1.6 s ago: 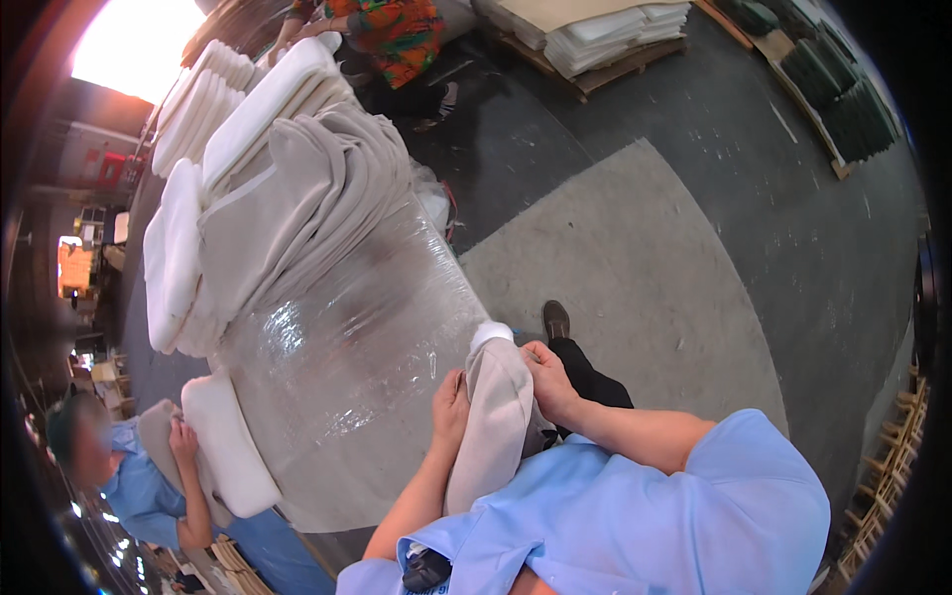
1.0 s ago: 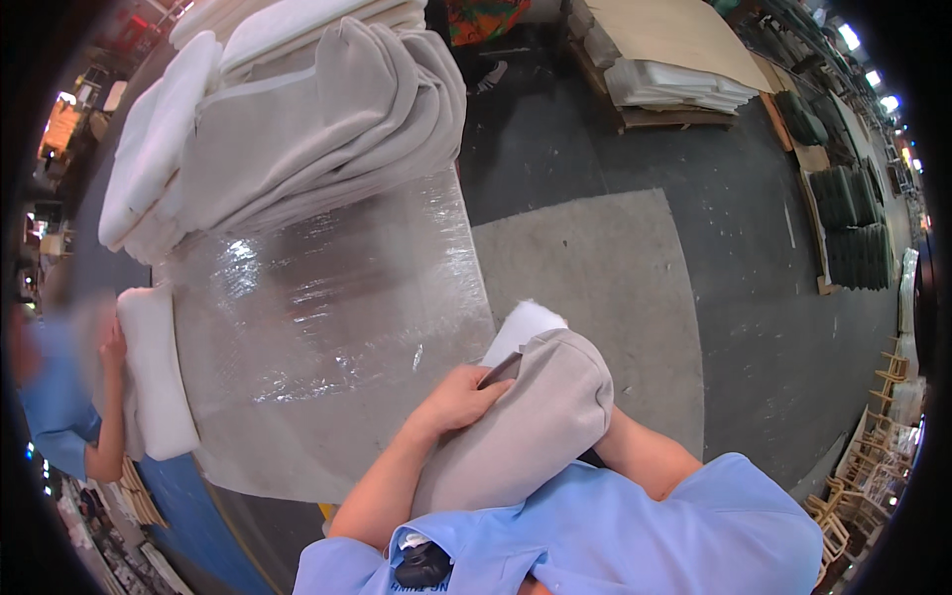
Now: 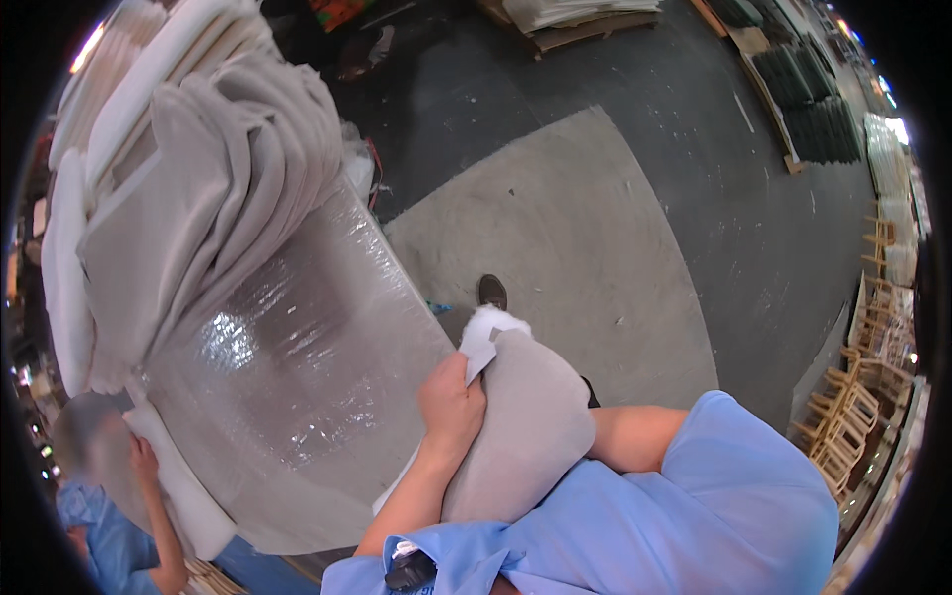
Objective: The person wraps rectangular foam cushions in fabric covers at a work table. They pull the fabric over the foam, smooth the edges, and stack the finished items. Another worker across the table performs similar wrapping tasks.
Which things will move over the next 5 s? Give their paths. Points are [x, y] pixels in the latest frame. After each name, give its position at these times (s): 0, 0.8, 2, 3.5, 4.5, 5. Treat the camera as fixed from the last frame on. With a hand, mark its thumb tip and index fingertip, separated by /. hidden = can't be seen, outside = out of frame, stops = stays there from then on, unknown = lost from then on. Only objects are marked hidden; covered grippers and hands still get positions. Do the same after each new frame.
foam cushion in grey fabric cover: [513, 427] [473, 434] [502, 432] [526, 409] [527, 422] [532, 433]
left hand: [470, 371]/[467, 375] [438, 366]/[444, 372] [462, 375]/[466, 362] [517, 314]/[509, 320] [528, 321]/[516, 334] [521, 323]/[515, 343]
right hand: [512, 362]/[486, 378] [498, 327]/[477, 340] [502, 317]/[494, 312] [525, 293]/[530, 303] [531, 312]/[535, 320] [525, 332]/[527, 340]

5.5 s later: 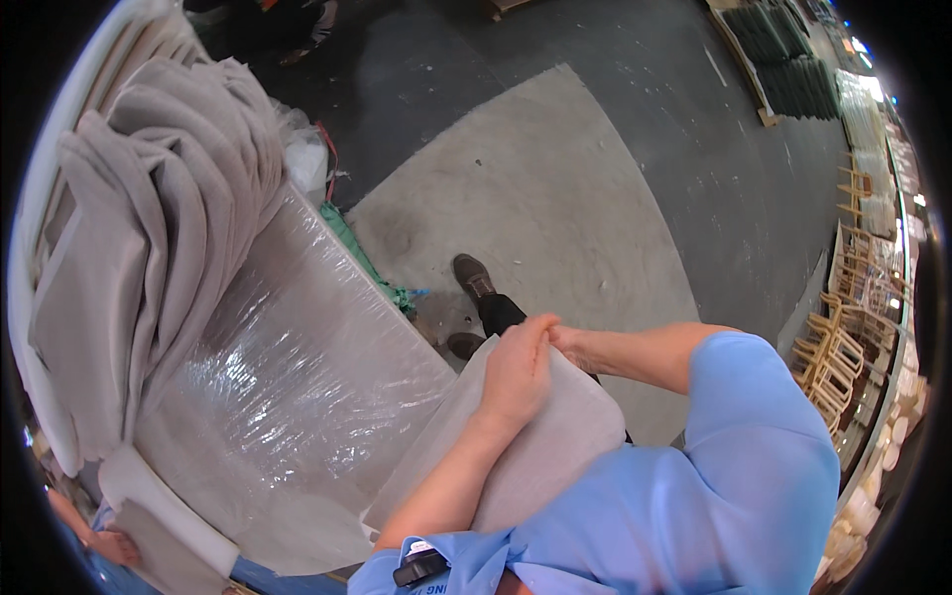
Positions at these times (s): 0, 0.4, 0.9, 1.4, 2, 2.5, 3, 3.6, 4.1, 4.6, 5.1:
foam cushion in grey fabric cover: [528, 449] [526, 446] [525, 450] [518, 437] [515, 451] [490, 443] [505, 440] [501, 437] [490, 439] [467, 423] [449, 489]
left hand: [539, 333]/[546, 319] [530, 337]/[535, 333] [503, 328]/[505, 306] [503, 356]/[498, 321] [486, 417]/[481, 375] [478, 412]/[476, 372] [485, 404]/[482, 368] [499, 393]/[495, 356] [491, 439]/[474, 401] [403, 470]/[386, 443] [449, 508]/[444, 491]
right hand: [507, 338]/[501, 347] [519, 328]/[506, 338] [533, 370]/[552, 363] [492, 300]/[479, 315] [556, 306]/[501, 335] [496, 285]/[463, 319] [527, 303]/[496, 335] [502, 295]/[485, 314] [504, 333]/[493, 301] [483, 333]/[479, 315] [543, 481]/[476, 448]

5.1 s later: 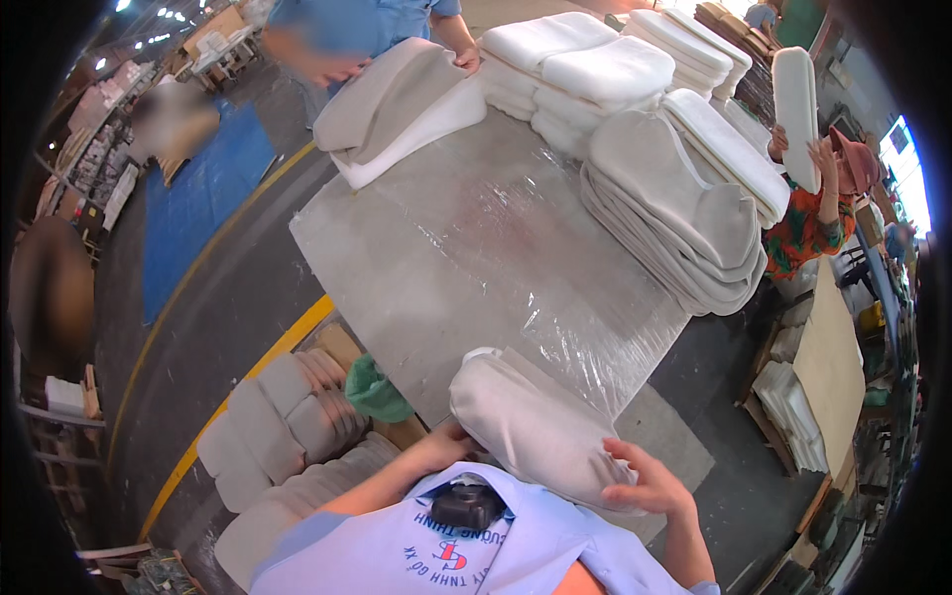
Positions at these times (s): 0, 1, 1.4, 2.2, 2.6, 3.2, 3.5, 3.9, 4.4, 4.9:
foam cushion in grey fabric cover: [535, 431] [455, 296] [448, 322] [475, 356] [473, 353] [485, 396] [500, 402] [499, 405] [500, 420] [519, 424]
left hand: [481, 434]/[486, 429] [499, 300]/[517, 298] [486, 319]/[498, 318] [533, 392]/[531, 388] [531, 416]/[529, 409] [525, 420]/[524, 412] [524, 424]/[524, 416] [518, 427]/[518, 419] [504, 430]/[504, 425] [537, 431]/[535, 427]
right hand: [607, 489]/[613, 441] [543, 422]/[561, 374] [587, 391]/[601, 360] [632, 366]/[625, 366] [644, 408]/[648, 399] [564, 528]/[559, 530] [589, 505]/[585, 505] [641, 453]/[637, 452] [576, 461]/[592, 437] [599, 451]/[605, 429]

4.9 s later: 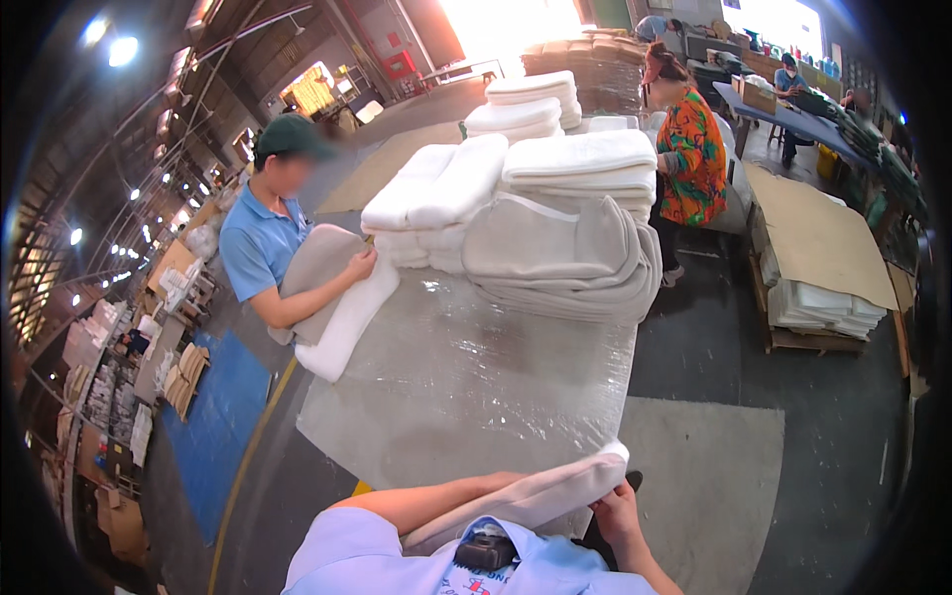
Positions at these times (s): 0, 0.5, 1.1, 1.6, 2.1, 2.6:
foam cushion in grey fabric cover: [524, 501] [526, 511] [540, 510] [545, 492] [557, 488] [562, 487]
left hand: [545, 500]/[549, 498] [543, 498]/[545, 503] [565, 474]/[559, 472] [557, 461]/[556, 463] [636, 469]/[627, 463] [634, 451]/[621, 458]
right hand: [599, 486]/[599, 466] [601, 498]/[600, 477] [613, 490]/[617, 480] [604, 481]/[605, 481] stops

